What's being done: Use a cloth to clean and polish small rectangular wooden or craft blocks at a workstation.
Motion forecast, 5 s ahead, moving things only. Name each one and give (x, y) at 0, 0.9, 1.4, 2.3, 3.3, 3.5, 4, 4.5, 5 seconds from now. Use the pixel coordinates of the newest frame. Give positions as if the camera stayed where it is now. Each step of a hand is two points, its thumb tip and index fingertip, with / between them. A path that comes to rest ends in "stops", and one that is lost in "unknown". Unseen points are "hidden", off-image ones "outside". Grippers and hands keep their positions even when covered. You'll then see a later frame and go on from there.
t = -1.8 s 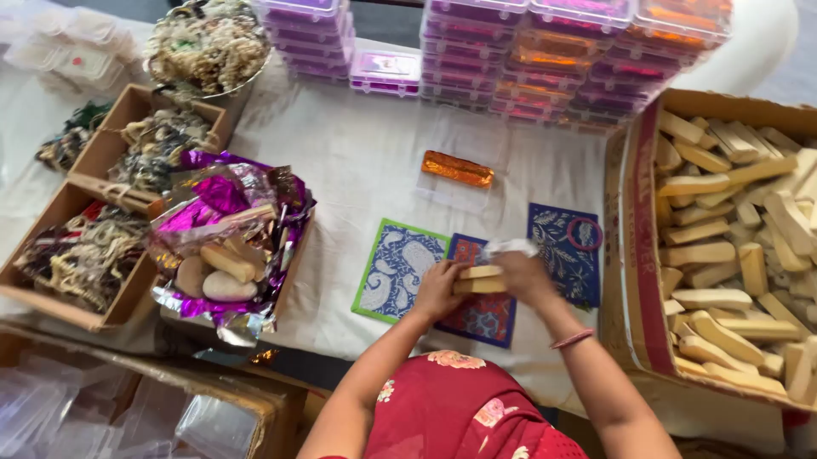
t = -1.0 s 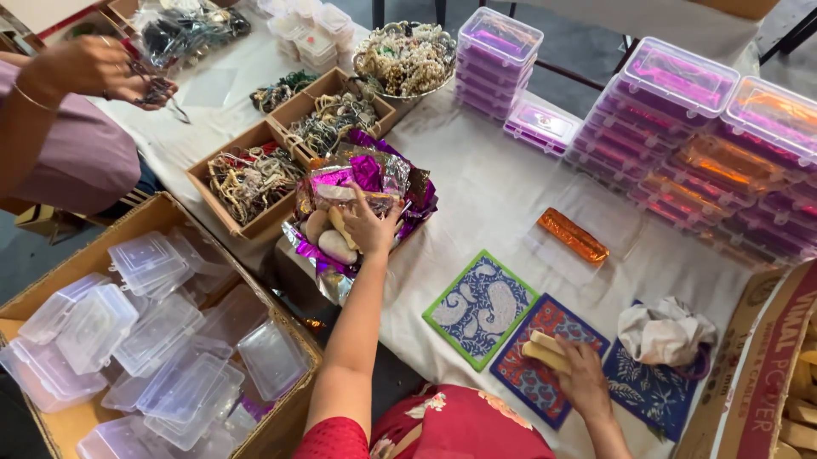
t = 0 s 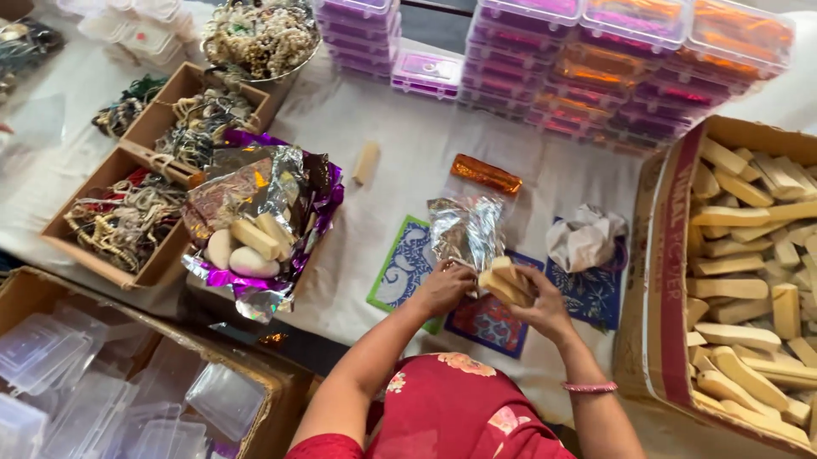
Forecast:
purple and silver foil sheet: (466, 231) (500, 244) (499, 245) (498, 248) (500, 248) (502, 246) (499, 251) (502, 252) (493, 253)
left hand: (467, 294)/(475, 292) (479, 291)/(488, 266) (478, 290)/(487, 263) (476, 296)/(487, 274) (484, 275)/(479, 270) (483, 276)/(481, 271) (482, 273)/(481, 267) (485, 272)/(489, 267) (480, 262)/(479, 258)
right hand: (508, 307)/(514, 270) (488, 311)/(502, 263) (505, 295)/(508, 274) (507, 299)/(512, 293) (513, 280)/(521, 281) (514, 281)/(521, 282) (510, 282)/(518, 284) (497, 301)/(487, 283) (496, 280)/(490, 263)

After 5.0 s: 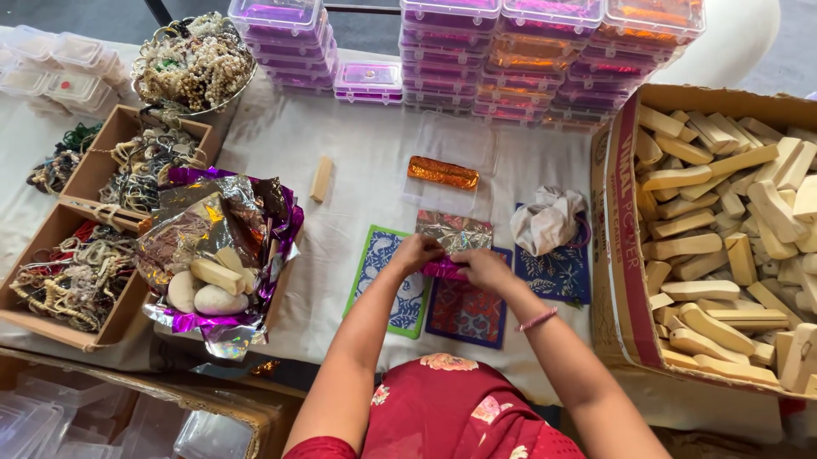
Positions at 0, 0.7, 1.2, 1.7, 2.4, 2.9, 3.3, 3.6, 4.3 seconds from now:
purple and silver foil sheet: (453, 244) (461, 239) (454, 247) (457, 252) (461, 258) (462, 260) (454, 262) (449, 263) (451, 269)
left hand: (442, 254)/(441, 250) (444, 258)/(451, 250) (454, 275)/(449, 254) (453, 256)/(446, 253) (450, 244)/(447, 240) (452, 244)/(446, 239) (451, 248)/(442, 227) (436, 253)/(436, 246) (436, 257)/(437, 250)
right hand: (459, 270)/(451, 254) (469, 244)/(465, 240) (463, 265)/(458, 258) (463, 271)/(463, 251) (468, 262)/(461, 249) (468, 245)/(473, 242) (459, 257)/(465, 253) (459, 257)/(468, 254) (466, 263)/(469, 256)

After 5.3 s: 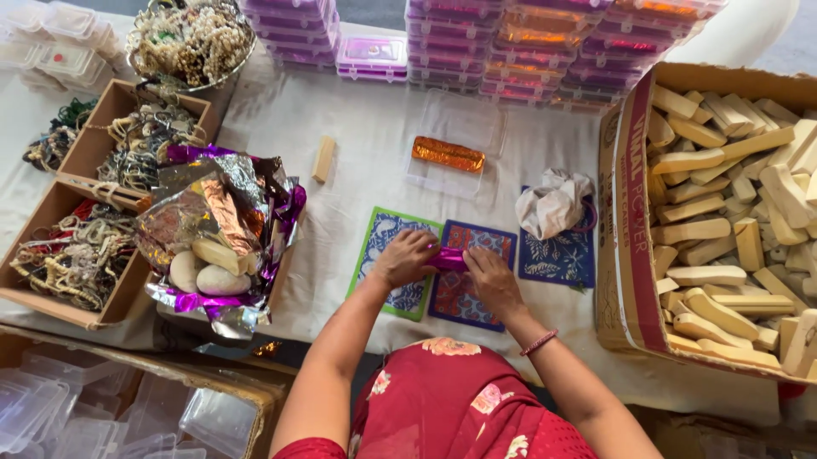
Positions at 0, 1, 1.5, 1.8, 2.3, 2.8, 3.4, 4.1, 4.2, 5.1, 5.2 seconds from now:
purple and silver foil sheet: (448, 260) (447, 172) (443, 170) (451, 175) (443, 172) (438, 175) (439, 177) (436, 172) (436, 176) (384, 138) (365, 108)
clear plastic box with hinged lid: (447, 166) (445, 163) (442, 162) (450, 166) (444, 163) (441, 166) (440, 169) (437, 163) (438, 169) (393, 128) (373, 99)
orange foil-wrapped bundle: (448, 154) (448, 154) (444, 152) (449, 155) (446, 152) (443, 156) (442, 156) (440, 151) (439, 156) (394, 117) (372, 88)
left hand: (436, 271)/(439, 247) (423, 165)/(423, 156) (433, 166)/(430, 157) (434, 166)/(426, 158) (426, 160)/(417, 154) (413, 167)/(417, 164) (420, 168)/(417, 164) (406, 170)/(397, 157) (410, 182)/(397, 165) (374, 202)/(354, 185) (371, 201)/(354, 183)
right hand: (469, 275)/(466, 252) (466, 171)/(463, 160) (465, 171)/(459, 164) (482, 143)/(498, 139) (462, 181)/(463, 171) (463, 180)/(457, 170) (462, 185)/(460, 168) (516, 130)/(497, 134) (524, 123)/(497, 125) (400, 154)/(392, 139) (384, 128)/(373, 115)

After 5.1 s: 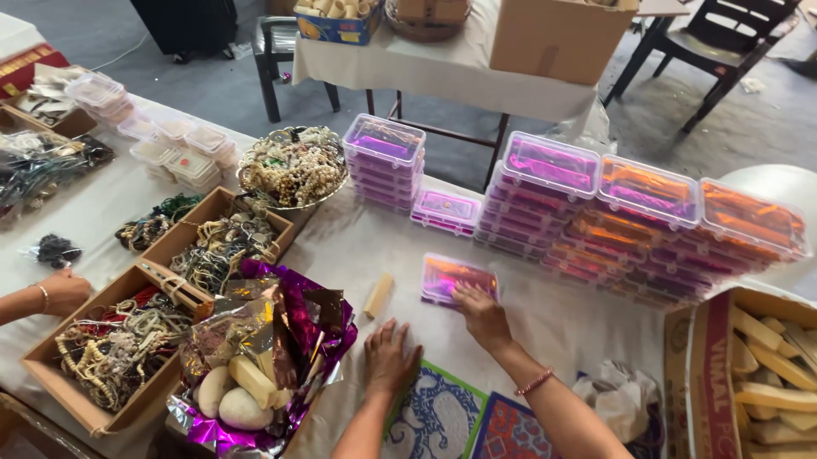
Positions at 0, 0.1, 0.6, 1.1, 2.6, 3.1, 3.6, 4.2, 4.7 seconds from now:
purple and silver foil sheet: (447, 291) (437, 260) (437, 216) (436, 203) (452, 216) stops
clear plastic box with hinged lid: (458, 282) (445, 253) (443, 208) (445, 196) (454, 211) stops
orange foil-wrapped bundle: (461, 272) (446, 242) (446, 199) (447, 188) (457, 202) stops
left hand: (419, 348)/(404, 323) (417, 346)/(404, 322) (420, 342)/(403, 319) (420, 342)/(403, 321) (421, 346)/(407, 322) (420, 352)/(407, 333) (495, 435)/(482, 402) (486, 452)/(475, 399) (479, 445)/(468, 392)
right hand: (458, 306)/(453, 290) (448, 279)/(441, 265) (440, 226)/(435, 216) (448, 218)/(438, 203) (426, 269)/(436, 245) (630, 405)/(633, 383) outside outside outside

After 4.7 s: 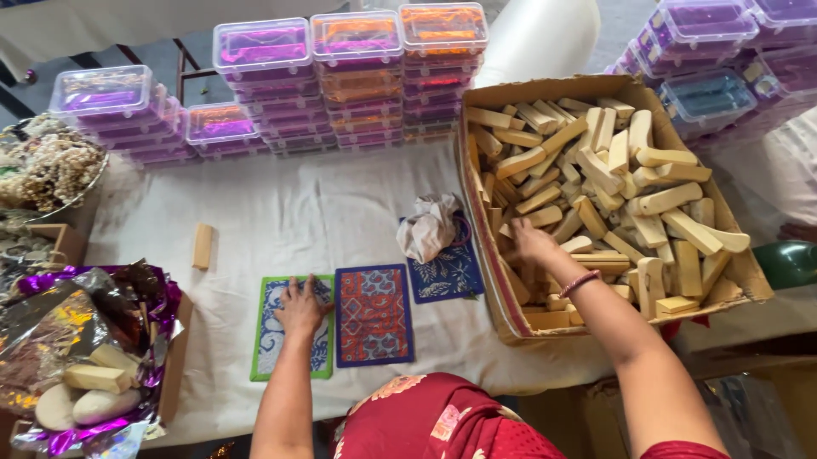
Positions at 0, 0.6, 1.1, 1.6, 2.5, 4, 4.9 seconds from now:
white cloth: (428, 228) (428, 228) (428, 228) (369, 287) (344, 262) (371, 254) (308, 297)
small wooden block: hidden (459, 187) (334, 331) (332, 324) (328, 307) (354, 314) (308, 307)
small wooden block: hidden (455, 202) (344, 344) (344, 344) (344, 344) (344, 344) hidden
left hand: (334, 305)/(309, 273) (354, 304)/(335, 285) (337, 301)/(329, 294) (331, 304)/(335, 298) (340, 278)/(349, 270) (364, 292)/(365, 280) (316, 282)/(320, 268)
right hand: (508, 255)/(518, 219) (469, 192)/(494, 170) (397, 270)/(409, 239) (370, 274)/(376, 277) (341, 257)/(342, 257) (369, 259)/(369, 250) (302, 320)/(302, 304)

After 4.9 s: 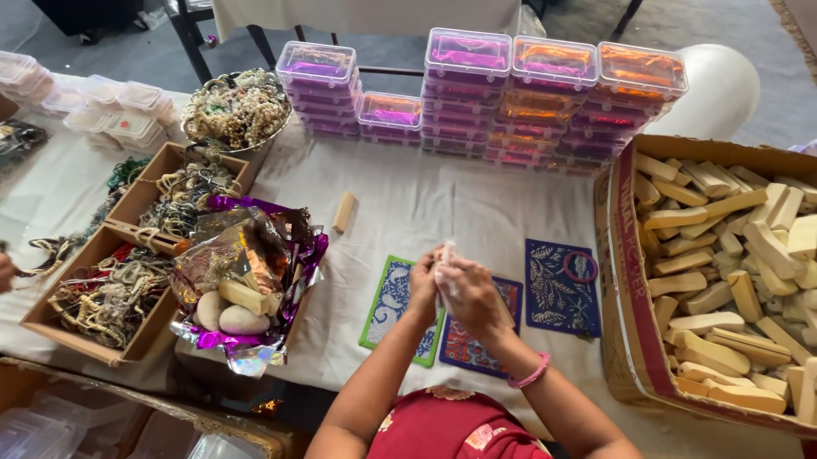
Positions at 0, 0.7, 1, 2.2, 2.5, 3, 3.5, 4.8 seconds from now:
white cloth: (447, 265) (495, 288) (457, 281) (460, 258) (462, 250) (463, 275) (453, 299) (455, 262)
small wooden block: (442, 274) (440, 251) (415, 258) stops
small wooden block: hidden (485, 284) (479, 286) (454, 293) (459, 283) (447, 280) hidden (456, 285)
left hand: (442, 257)/(446, 246) (468, 273)/(461, 261) (453, 268)/(475, 269) (460, 274)/(460, 261) (454, 258)/(471, 264) (444, 261)/(448, 258) (444, 292)/(445, 284) (454, 263)/(470, 258)
right hand: (440, 282)/(442, 269) (480, 277)/(488, 265) (462, 282)/(464, 262) (466, 256)/(471, 255) (463, 260)/(468, 248) (462, 260)/(462, 257) (454, 286)/(454, 272) (473, 258)/(469, 244)

